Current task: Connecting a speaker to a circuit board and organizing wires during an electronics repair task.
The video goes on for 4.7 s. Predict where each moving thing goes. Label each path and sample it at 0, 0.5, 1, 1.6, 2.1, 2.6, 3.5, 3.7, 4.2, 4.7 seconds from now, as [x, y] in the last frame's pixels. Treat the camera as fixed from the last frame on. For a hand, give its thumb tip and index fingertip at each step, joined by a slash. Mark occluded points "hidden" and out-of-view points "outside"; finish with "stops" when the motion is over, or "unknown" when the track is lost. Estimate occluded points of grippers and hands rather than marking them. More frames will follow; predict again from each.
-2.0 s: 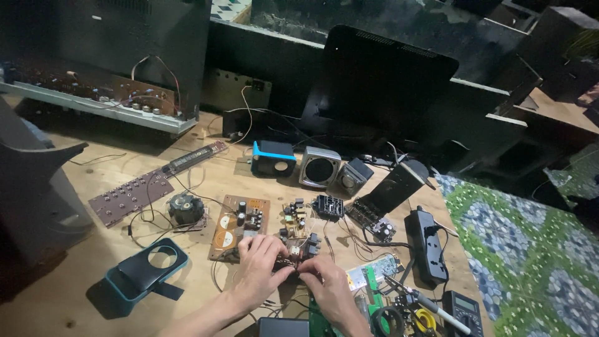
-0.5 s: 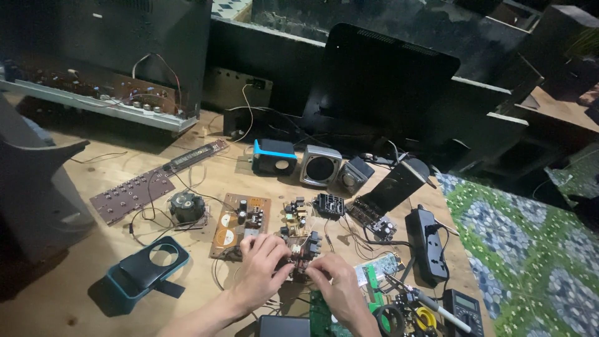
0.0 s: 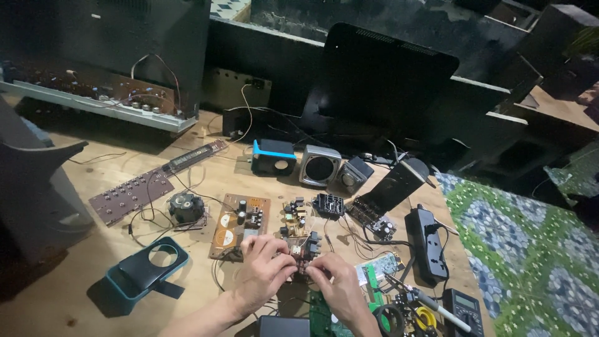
left hand: [295, 269]/[292, 266] [291, 267]/[292, 265] [292, 269]/[294, 265] [298, 268]/[296, 251] [297, 268]/[295, 252] [298, 269]/[295, 251] [294, 282]/[298, 251] stops
right hand: [310, 272]/[310, 273] [307, 273]/[308, 275] [309, 274]/[307, 272] [324, 271]/[326, 277] [318, 271]/[318, 272] [317, 271]/[317, 271] [313, 273]/[315, 273] [312, 273]/[314, 275] [313, 273]/[314, 276] [314, 274]/[316, 268]

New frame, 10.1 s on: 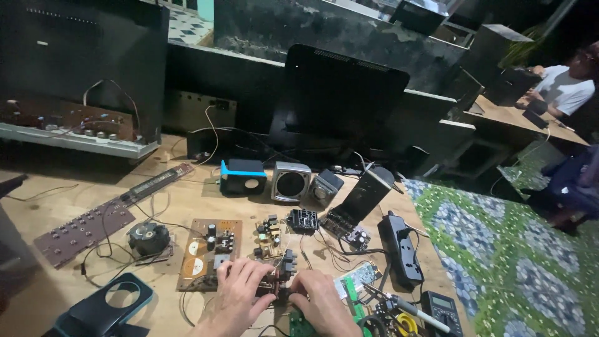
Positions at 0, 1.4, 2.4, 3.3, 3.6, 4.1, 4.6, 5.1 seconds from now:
right hand: [295, 302]/[297, 296] [294, 301]/[295, 295] [291, 300]/[294, 295] [292, 302]/[294, 295] [291, 301]/[293, 292] [287, 304]/[284, 291] [294, 299]/[296, 292] [295, 302]/[297, 292]

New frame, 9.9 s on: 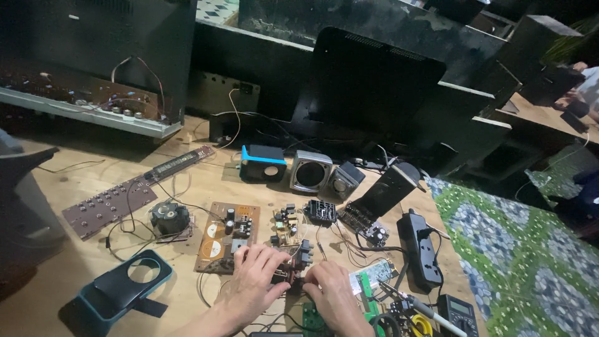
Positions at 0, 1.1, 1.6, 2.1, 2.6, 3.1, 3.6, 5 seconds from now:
left hand: [285, 288]/[290, 258] [282, 271]/[280, 263] [282, 266]/[281, 263] [282, 266]/[281, 255] [286, 272]/[289, 253] [291, 281]/[293, 267] [289, 275]/[288, 252] [282, 266]/[284, 253]

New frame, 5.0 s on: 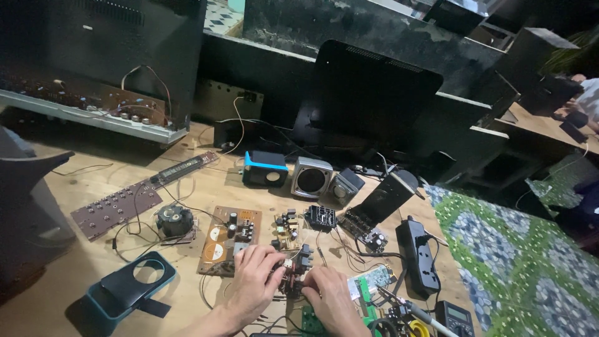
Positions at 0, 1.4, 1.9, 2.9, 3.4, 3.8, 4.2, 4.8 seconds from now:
left hand: [283, 270]/[286, 258] [282, 270]/[288, 256] [282, 270]/[287, 257] [282, 272]/[281, 269] stops

